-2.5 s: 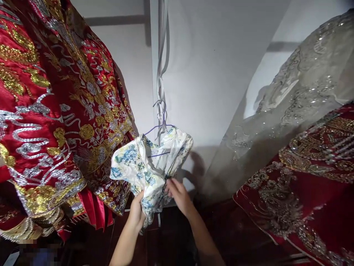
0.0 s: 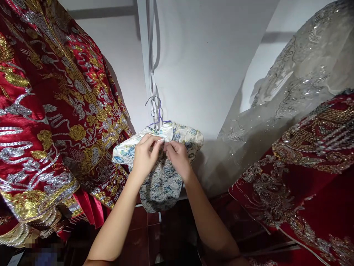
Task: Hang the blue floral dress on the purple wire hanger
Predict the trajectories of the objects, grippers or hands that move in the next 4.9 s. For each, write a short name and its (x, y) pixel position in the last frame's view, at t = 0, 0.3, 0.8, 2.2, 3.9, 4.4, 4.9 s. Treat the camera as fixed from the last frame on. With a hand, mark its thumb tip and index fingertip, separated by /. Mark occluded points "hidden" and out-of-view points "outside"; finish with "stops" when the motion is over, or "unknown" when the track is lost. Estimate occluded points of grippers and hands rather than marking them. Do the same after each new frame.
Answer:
blue floral dress: (160, 168) (154, 158) (169, 173) (157, 183) (165, 165) (168, 198) (142, 194)
purple wire hanger: (160, 122) (160, 122) (160, 122) (160, 122) (163, 118) (152, 153) (138, 155)
left hand: (164, 141)/(165, 142) (114, 136)/(118, 137) (142, 170)/(142, 173) (126, 175)/(129, 171) (126, 130)/(123, 123) (160, 152)/(163, 152) (133, 155)/(136, 161)
right hand: (165, 144)/(165, 153) (164, 166)/(167, 174) (170, 181)/(173, 190) (176, 150)/(182, 153) (205, 132)/(201, 134) (180, 192)/(175, 190) (181, 152)/(181, 149)

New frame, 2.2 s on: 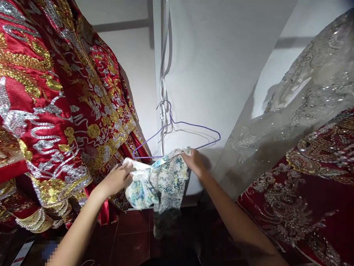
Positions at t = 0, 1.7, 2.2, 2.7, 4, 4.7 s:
blue floral dress: (163, 185) (172, 167) (175, 200) (149, 193) (174, 167) (161, 164)
purple wire hanger: (174, 134) (172, 122) (160, 155) (146, 156) (163, 134) (163, 134)
left hand: (134, 174)/(136, 171) (137, 131)/(134, 125) (168, 154)/(170, 154) (143, 155)/(145, 161) (168, 181)/(169, 177) (173, 178)/(171, 188)
right hand: (183, 154)/(189, 157) (214, 137)/(209, 139) (187, 194)/(181, 192) (188, 156)/(189, 153) (197, 172)/(199, 169) (176, 185)/(175, 184)

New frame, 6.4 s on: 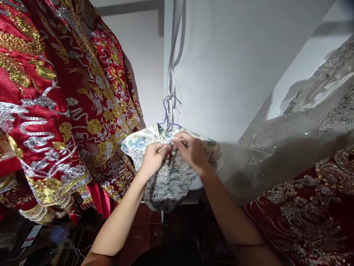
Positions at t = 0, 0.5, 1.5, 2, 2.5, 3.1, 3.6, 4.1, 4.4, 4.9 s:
blue floral dress: (169, 168) (185, 171) (152, 206) (187, 219) (175, 203) (174, 206) (167, 209) (159, 195) (176, 178) (187, 172)
purple wire hanger: (167, 125) (167, 125) (167, 125) (167, 125) (167, 125) (167, 125) (167, 125) (180, 140) (175, 132) (169, 128)
left hand: (171, 148)/(170, 158) (158, 139)/(153, 141) (173, 189)/(170, 185) (171, 208)/(169, 214) (165, 237)/(162, 231) (165, 221)/(168, 211) (144, 196)/(140, 188) (147, 148)/(152, 140) (144, 139)/(148, 137) (149, 137)/(151, 136)
right hand: (174, 138)/(173, 142) (253, 158)/(253, 161) (165, 179)/(160, 188) (178, 193)/(178, 195) (180, 159)/(175, 157) (186, 165)/(181, 161) (183, 164)/(179, 160) (184, 166)/(177, 154) (217, 144)/(215, 132) unknown

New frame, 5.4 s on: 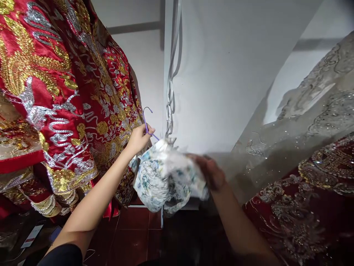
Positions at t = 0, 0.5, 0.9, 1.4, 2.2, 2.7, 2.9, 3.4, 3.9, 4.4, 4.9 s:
blue floral dress: (166, 177) (131, 207) (166, 181) (160, 168) (172, 169) (173, 165) (178, 166) (164, 163) (178, 179) (179, 202) (159, 187)
purple wire hanger: (152, 135) (152, 165) (175, 126) (170, 136) stops
left hand: (154, 130)/(152, 134) (168, 148)/(179, 149) unknown
right hand: (202, 158)/(182, 158) (177, 173)/(181, 153) (196, 144)/(201, 123) (175, 173)/(172, 176) (168, 183)/(167, 193) (183, 131)/(177, 138) (182, 140)/(177, 148) (174, 162)/(174, 171) (176, 188)/(178, 198) (174, 186)/(173, 180) (178, 153)/(180, 154)

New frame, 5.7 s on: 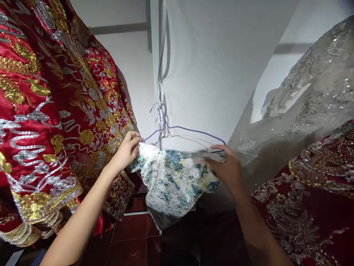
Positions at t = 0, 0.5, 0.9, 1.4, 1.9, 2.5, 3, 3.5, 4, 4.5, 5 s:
blue floral dress: (173, 181) (179, 181) (169, 183) (174, 176) (147, 217) (165, 182) (168, 177) (163, 166) (164, 176) (168, 178) (164, 170)
purple wire hanger: (173, 137) (169, 137) (164, 133) (173, 128) (156, 179) (151, 123) (160, 130) stops
left hand: (138, 146)/(145, 142) (138, 143)/(138, 137) (143, 140)/(143, 132) (154, 133)/(155, 128) (149, 186)/(151, 193) (137, 164)/(138, 157) (168, 190)/(168, 193) (171, 192)/(164, 188) (162, 139)/(151, 131) (165, 144)/(156, 139) (164, 156)/(159, 148)
right hand: (205, 158)/(212, 147) (209, 151)/(208, 152) unknown

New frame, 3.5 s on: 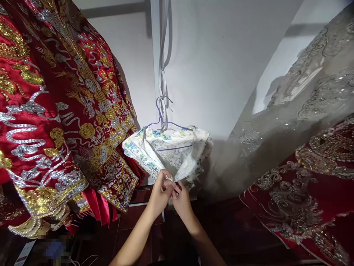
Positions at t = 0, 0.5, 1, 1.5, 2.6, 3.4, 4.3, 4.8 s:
blue floral dress: (167, 159) (168, 168) (174, 169) (169, 162) (162, 171) (169, 203) (162, 187) (161, 174)
purple wire hanger: (164, 133) (164, 133) (164, 133) (164, 133) (164, 133) (164, 133) (164, 133) (172, 134)
left hand: (176, 183)/(169, 180) (167, 130)/(155, 123) (170, 135)/(160, 131) (168, 148)/(163, 141) (139, 132)/(137, 129) (163, 195)/(162, 181) (143, 190)/(138, 196) (140, 148)/(144, 135)
right hand: (171, 189)/(172, 186) (172, 179)/(175, 184) (175, 135)/(171, 134) (173, 136)/(170, 134) unknown

